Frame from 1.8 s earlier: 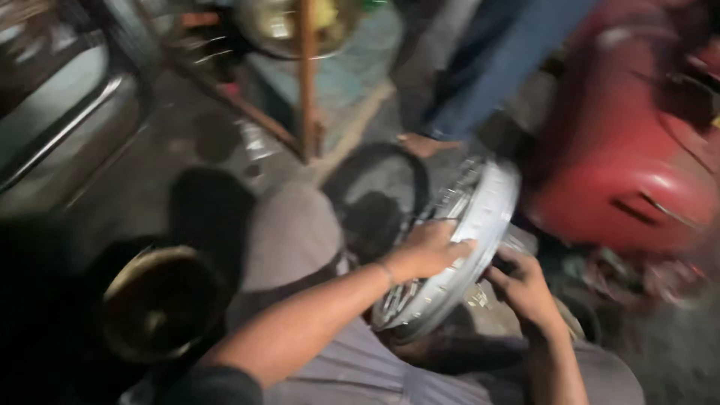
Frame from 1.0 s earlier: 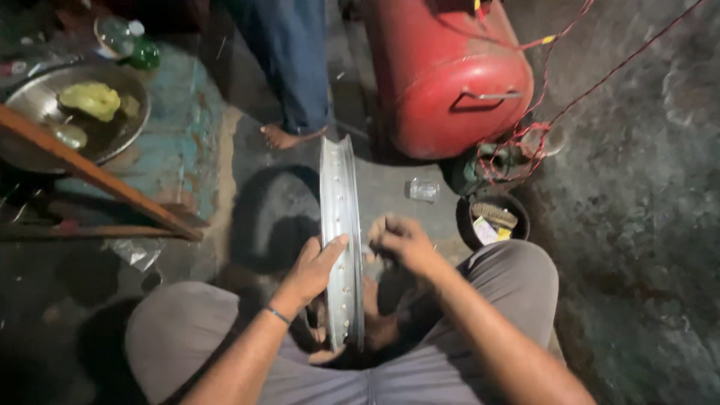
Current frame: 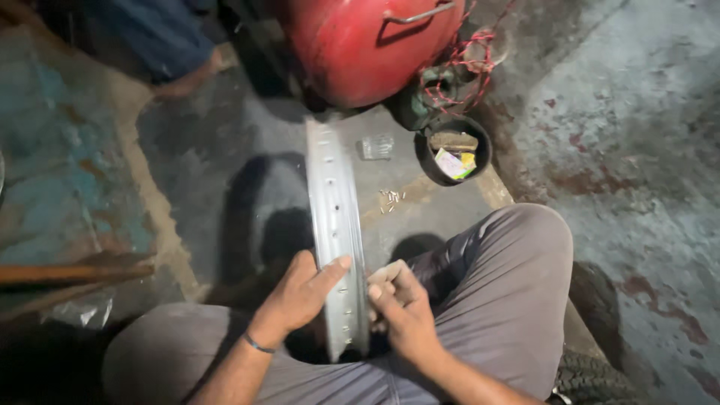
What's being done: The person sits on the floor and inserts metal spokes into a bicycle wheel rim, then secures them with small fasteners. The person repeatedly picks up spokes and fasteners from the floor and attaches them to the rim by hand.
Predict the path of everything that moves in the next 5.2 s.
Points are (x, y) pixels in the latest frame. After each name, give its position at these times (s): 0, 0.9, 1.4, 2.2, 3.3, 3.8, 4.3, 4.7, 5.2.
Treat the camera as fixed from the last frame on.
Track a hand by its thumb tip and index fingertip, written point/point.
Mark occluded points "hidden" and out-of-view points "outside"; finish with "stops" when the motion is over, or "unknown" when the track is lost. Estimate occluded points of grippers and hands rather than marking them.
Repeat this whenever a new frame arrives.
silver spoked wheel rim: (336, 239) (321, 226) (329, 223) (307, 217) (300, 219) (323, 208) (320, 214) (311, 218) (324, 222)
steel open-ended wrench: hidden hidden (376, 232) (357, 229) (336, 201) (367, 197) (360, 196) hidden hidden
small clear plastic packet: (377, 147) (377, 147) (377, 147) (377, 147) (377, 147) (381, 152) (472, 140) (466, 149) (466, 149)
left hand: (345, 261)/(349, 273) (308, 239)/(324, 240) (329, 234)/(342, 240) (298, 219)/(312, 221) (292, 230)/(311, 231) (327, 222)/(342, 228) (321, 219)/(335, 225) (311, 221)/(327, 224) (323, 223)/(334, 226)
right hand: (374, 285)/(375, 283) (315, 192)/(307, 200) (371, 226)/(375, 227) (342, 222)/(350, 225) (382, 120)/(387, 128) (381, 168)/(391, 151) (421, 142)/(431, 133) (362, 189)/(356, 176) (347, 177)/(347, 172)

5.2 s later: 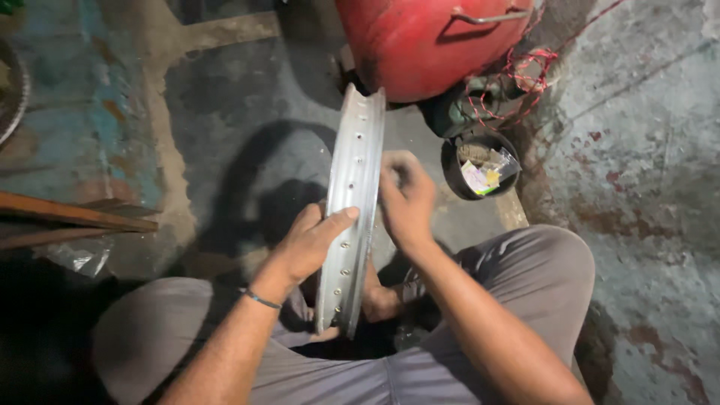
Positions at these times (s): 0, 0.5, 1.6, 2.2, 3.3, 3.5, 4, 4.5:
left hand: (351, 212)/(358, 217) (361, 209)/(372, 209) (365, 203)/(369, 209) (357, 207)/(368, 215) (327, 229)/(344, 213) (311, 221)/(322, 196) (339, 220)/(350, 210) (347, 218)/(355, 206)
right hand: (382, 170)/(383, 165) (369, 163)/(361, 158) (406, 197)/(406, 201) (394, 214)/(397, 217) (406, 178)/(396, 189) (406, 180)/(396, 189) (417, 176)/(409, 181) (415, 177)/(404, 182)

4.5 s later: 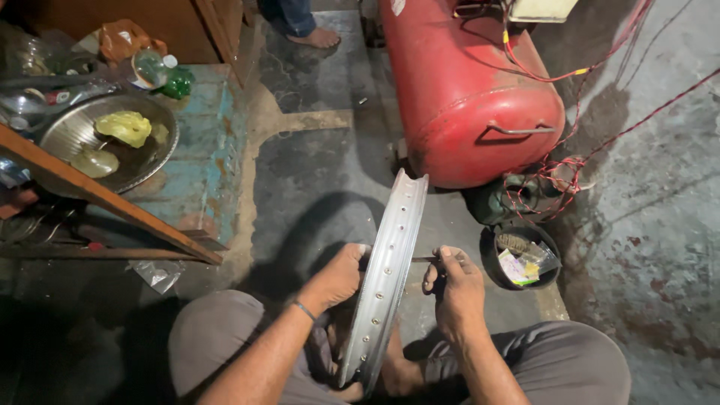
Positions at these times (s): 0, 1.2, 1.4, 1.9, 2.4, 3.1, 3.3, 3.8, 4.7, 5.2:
silver spoked wheel rim: (384, 281) (385, 264) (386, 267) (385, 272) (383, 275) stops
left hand: (380, 278)/(389, 267) (369, 259)/(372, 238) (386, 280)/(392, 259) (387, 276)/(386, 264) (385, 276)/(385, 264) (383, 277)/(384, 262) (381, 278)/(383, 262) (379, 278)/(381, 261) (377, 272)/(380, 255) (379, 274)/(382, 255)
right hand: (446, 250)/(436, 253) (388, 278)/(383, 263) (388, 275)/(380, 267) (388, 275)/(379, 267) (384, 274)/(372, 257) (385, 275)/(373, 261) (384, 276)/(373, 258) (380, 276)/(370, 259) (379, 273)/(368, 255) (377, 270)/(368, 251)

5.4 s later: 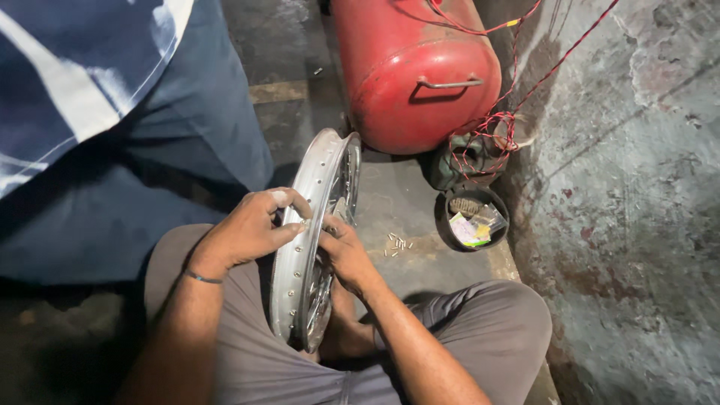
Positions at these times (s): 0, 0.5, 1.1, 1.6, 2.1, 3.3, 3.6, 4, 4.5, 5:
right hand: (312, 231)/(304, 214) (314, 229)/(306, 213) (314, 229)/(307, 217) (313, 234)/(306, 220) (316, 237)/(309, 219) (320, 237)/(312, 226) (322, 238)/(313, 228) (323, 237)/(315, 225) (325, 237)/(317, 225) (324, 243)/(322, 229)

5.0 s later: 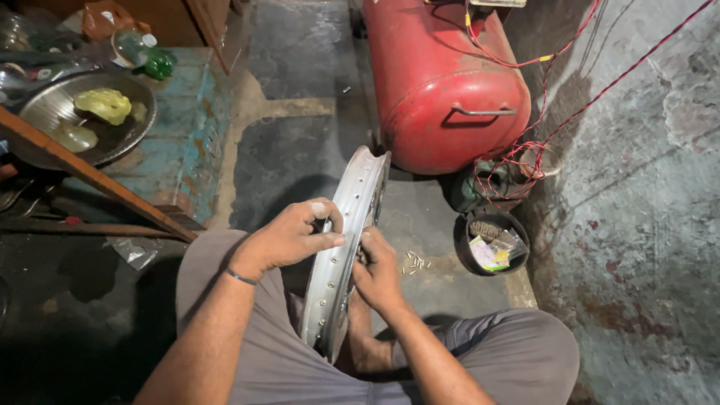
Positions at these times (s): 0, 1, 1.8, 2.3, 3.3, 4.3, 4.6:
silver spoked wheel rim: (344, 252) (349, 229) (349, 240) (335, 243) (367, 244) (350, 256) (346, 256)
steel open-ended wrench: hidden hidden hidden hidden (422, 230) (406, 226) hidden
left hand: (340, 244)/(334, 236) (340, 210)/(329, 170) (350, 232)/(347, 240) (333, 216)/(331, 225) (379, 209)/(371, 219) (365, 219)/(352, 234) (360, 223)/(350, 231)
right hand: (352, 256)/(351, 242) (423, 222)/(424, 226) (417, 215)/(414, 224) (386, 225)/(377, 228) (456, 194)/(437, 201) (396, 230)/(408, 221) (381, 273)/(373, 273)

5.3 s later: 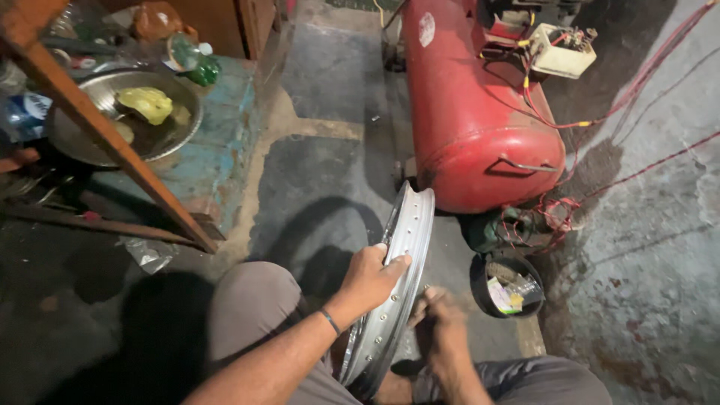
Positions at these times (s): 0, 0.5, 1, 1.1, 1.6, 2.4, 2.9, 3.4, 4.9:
left hand: (407, 257)/(390, 268) (400, 254)/(383, 264) (405, 257)/(389, 268) (404, 257)/(389, 266) (402, 260)/(395, 267) (405, 257)/(391, 266) (404, 259)/(390, 266) (394, 229)/(399, 236) (386, 229)/(384, 223)
right hand: (426, 291)/(421, 294) (425, 246)/(425, 250) (433, 285)/(428, 290) (429, 251)/(426, 258) (410, 305)/(407, 307) (429, 266)/(426, 268) (438, 313)/(430, 313) (383, 347)/(383, 354) (372, 358)/(372, 345)

